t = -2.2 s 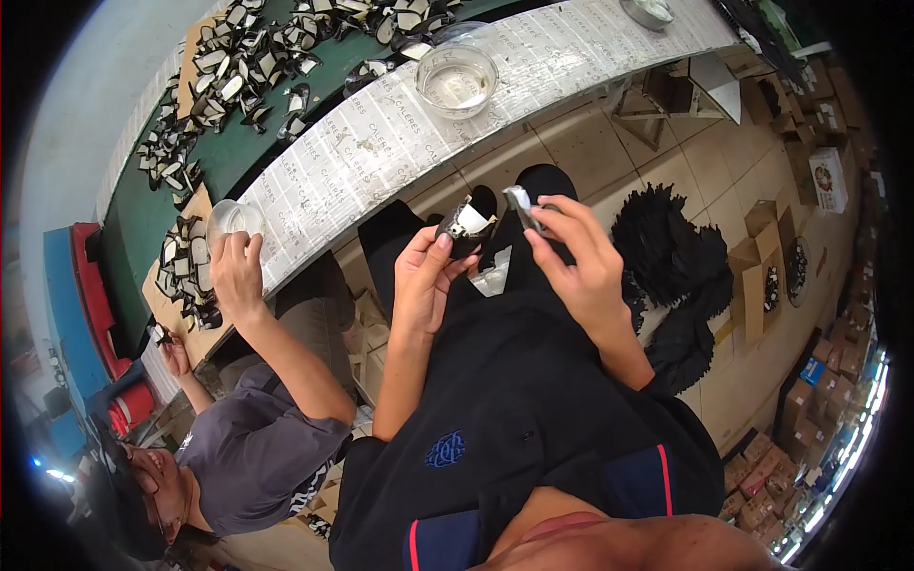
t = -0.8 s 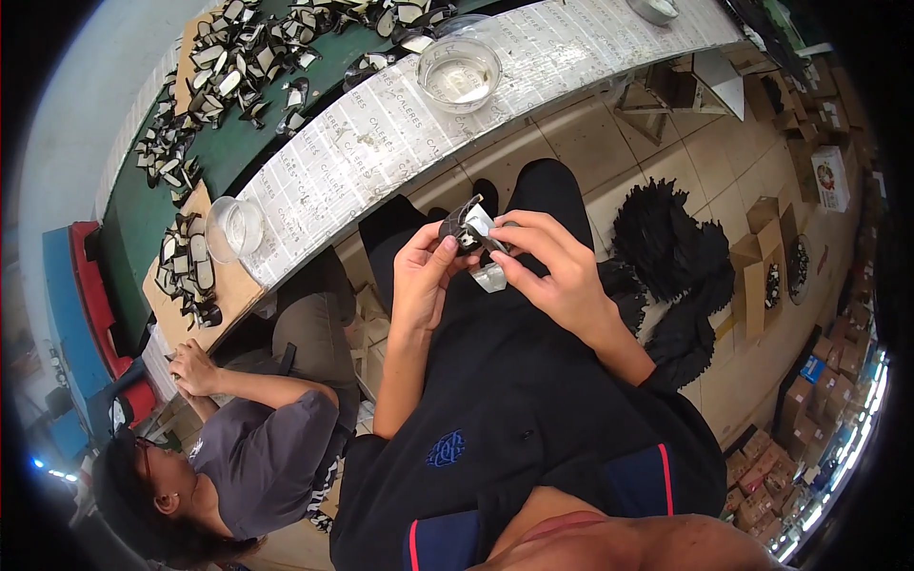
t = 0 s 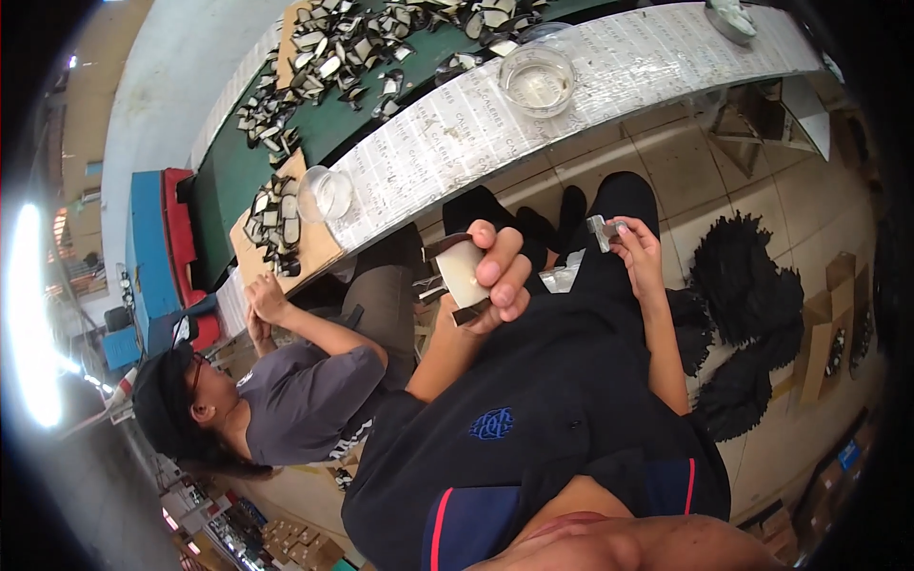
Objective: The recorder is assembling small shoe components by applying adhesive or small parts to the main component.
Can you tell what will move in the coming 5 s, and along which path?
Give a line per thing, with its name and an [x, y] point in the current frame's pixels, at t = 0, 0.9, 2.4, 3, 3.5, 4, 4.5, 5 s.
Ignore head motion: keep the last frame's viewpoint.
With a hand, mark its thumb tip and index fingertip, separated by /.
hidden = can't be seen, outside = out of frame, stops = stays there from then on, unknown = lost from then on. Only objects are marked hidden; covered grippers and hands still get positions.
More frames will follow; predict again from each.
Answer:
metal clip with white pad: [604, 233] [571, 278] [575, 249] [612, 232] [601, 231] [609, 226] stops
black and cream shoe heel: [460, 274] [544, 240] [564, 235] [513, 224] [131, 248] hidden hidden hidden
black and cream shoe heel: [457, 66] [457, 66] [457, 66] [457, 66] [457, 66] [457, 66] [457, 66] [436, 78]
left hand: [460, 258]/[476, 232] [527, 239]/[537, 200] [548, 231]/[556, 201] [511, 231]/[512, 197] [161, 227]/[141, 235] outside [450, 70]/[442, 62] [404, 72]/[406, 65]
right hand: [623, 228]/[615, 221] [592, 326]/[595, 316] [596, 298]/[591, 282] [632, 238]/[629, 224] [613, 225]/[609, 220] [622, 222]/[619, 218] [623, 219]/[618, 216] [627, 215]/[623, 212]

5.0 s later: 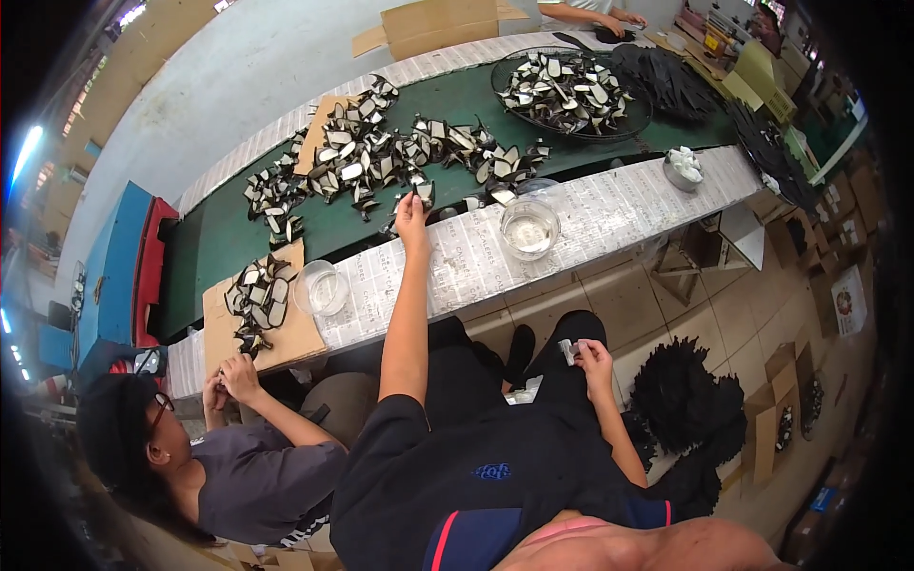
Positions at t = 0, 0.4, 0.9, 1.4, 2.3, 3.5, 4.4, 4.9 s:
metal clip with white pad: [570, 351] [572, 350] [571, 306] [551, 290] [536, 225] [537, 219] [567, 216] [570, 228]
black and cream shoe heel: [450, 210] [427, 217] [451, 267] [488, 330] [477, 338] [471, 336] stops
left hand: [416, 197]/[417, 191] [415, 210]/[422, 204] [448, 272]/[444, 254] [480, 340]/[483, 327] [478, 344]/[479, 335] [473, 344]/[476, 333] stops
right hand: [582, 343]/[579, 341] [586, 343]/[583, 340] [586, 315]/[585, 300] [560, 301]/[563, 285] [541, 224]/[540, 216] [541, 219]/[539, 210] [575, 206]/[572, 201] [584, 220]/[580, 213]

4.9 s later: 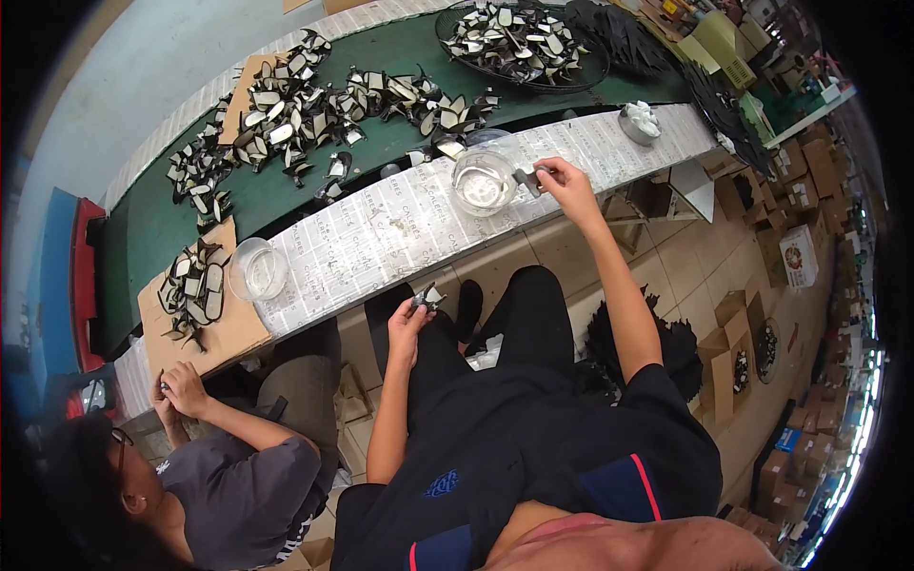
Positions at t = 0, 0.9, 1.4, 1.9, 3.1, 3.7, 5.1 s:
metal clip with white pad: [528, 181] [587, 188] [565, 273] [511, 316] [508, 298] [546, 283] [570, 282]
black and cream shoe heel: [427, 300] [445, 304] [477, 275] [488, 300] stops
left hand: [424, 306]/[426, 297] [435, 305]/[440, 299] [462, 286]/[469, 274] [474, 310]/[475, 293] [482, 311]/[484, 297] [475, 309]/[481, 298] [465, 301]/[476, 303]
right hand: [544, 172]/[539, 165] [596, 198]/[600, 184] [574, 292]/[585, 275] [517, 338]/[523, 325] [520, 321]/[522, 302] [558, 296]/[564, 278] [578, 291]/[585, 276]

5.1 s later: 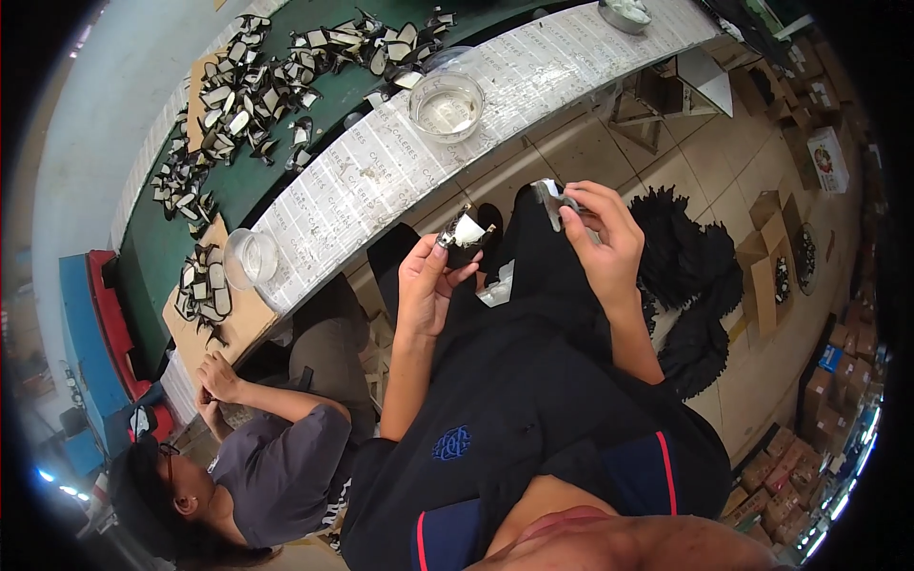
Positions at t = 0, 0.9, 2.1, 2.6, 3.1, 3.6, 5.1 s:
metal clip with white pad: [553, 201] [532, 237] [533, 234] [531, 231] [521, 227] [513, 246] [484, 252]
black and cream shoe heel: [301, 131] [301, 131] [298, 129] [357, 179] [356, 204] [384, 232] [453, 236]
right hand: [565, 211]/[571, 192] [545, 231]/[543, 228] [547, 225]/[542, 223] [541, 222]/[536, 221] [531, 217]/[527, 217] [529, 238]/[523, 236] [502, 268]/[504, 245]

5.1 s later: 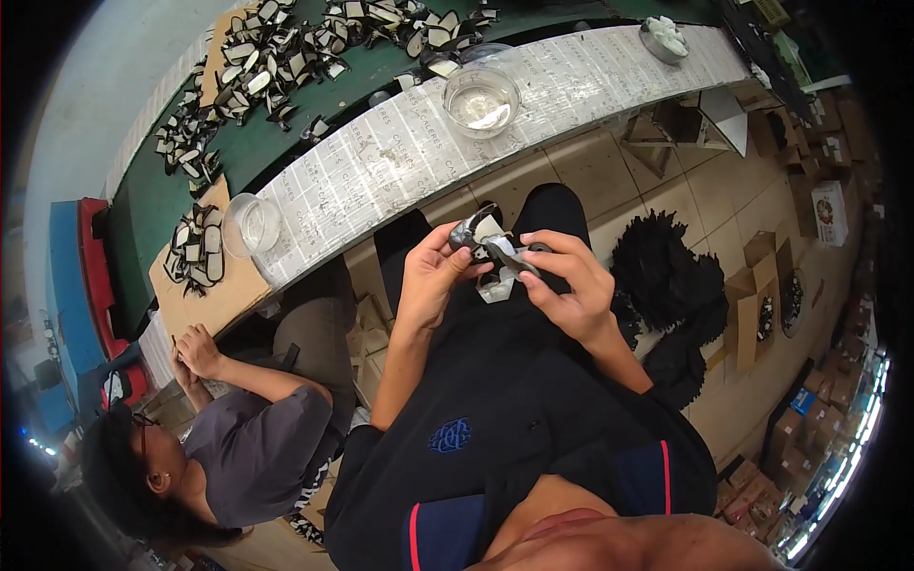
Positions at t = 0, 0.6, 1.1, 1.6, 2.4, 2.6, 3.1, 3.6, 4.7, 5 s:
metal clip with white pad: [510, 256] [502, 241] [525, 216] [529, 232] [522, 230] [535, 225] [521, 229] [556, 220] [540, 235] [537, 231]
black and cream shoe heel: [480, 234] [482, 237] [487, 234] [486, 232] [484, 227] [487, 228] [416, 202] [332, 176] hidden hidden
black and cream shoe heel: [316, 130] [316, 130] [316, 130] [316, 130] [316, 130] [316, 130] [316, 130] [316, 130] [327, 125] [345, 131]
right hand: [524, 273]/[532, 252] [517, 267]/[517, 245] [536, 240]/[540, 220] [547, 247]/[554, 225] [529, 253]/[538, 233] [541, 247]/[552, 229] [527, 253]/[536, 234] [564, 229]/[570, 215] [549, 228]/[548, 226] [549, 227]/[547, 226]

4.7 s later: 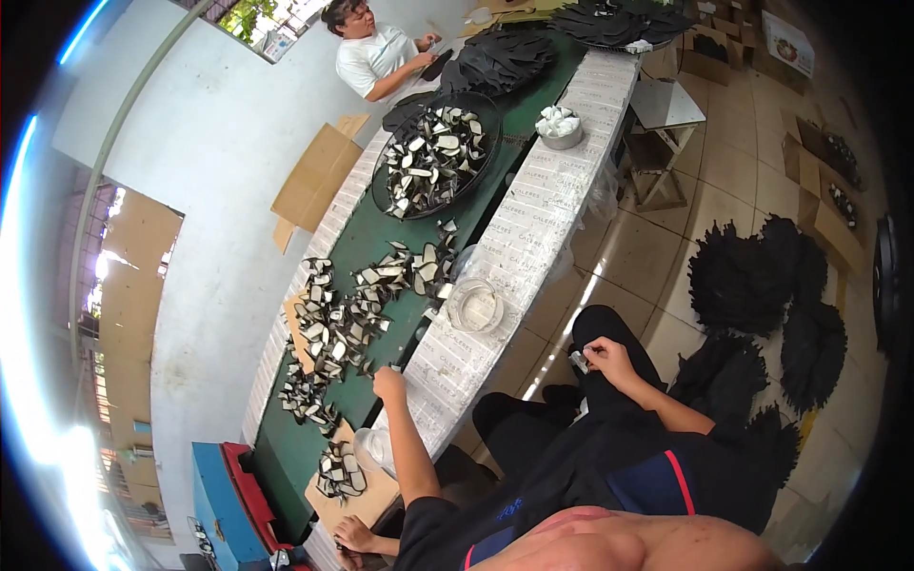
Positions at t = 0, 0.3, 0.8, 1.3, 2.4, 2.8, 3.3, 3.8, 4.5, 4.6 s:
metal clip with white pad: [581, 361] [578, 360] [579, 359] [578, 352] [491, 415] [499, 418] [493, 409] [498, 387] [497, 405] [499, 407]
black and cream shoe heel: [393, 370] [405, 369] [430, 368] [431, 388] [500, 404] stops
left hand: [391, 375]/[388, 376] [376, 372]/[373, 374] [431, 370]/[425, 364] [428, 385]/[422, 383] [491, 420]/[489, 403] [493, 421]/[491, 406] [497, 418]/[495, 401] [498, 417]/[496, 400] [486, 416]/[495, 402] [486, 417]/[495, 402]
right hand: [584, 352]/[584, 350] [584, 351]/[584, 350] [585, 350]/[585, 349] [585, 342]/[584, 341] [513, 427]/[497, 419] [516, 423]/[504, 411] [514, 416]/[499, 407] [517, 395]/[505, 386] [513, 412]/[504, 398] [515, 413]/[506, 400]

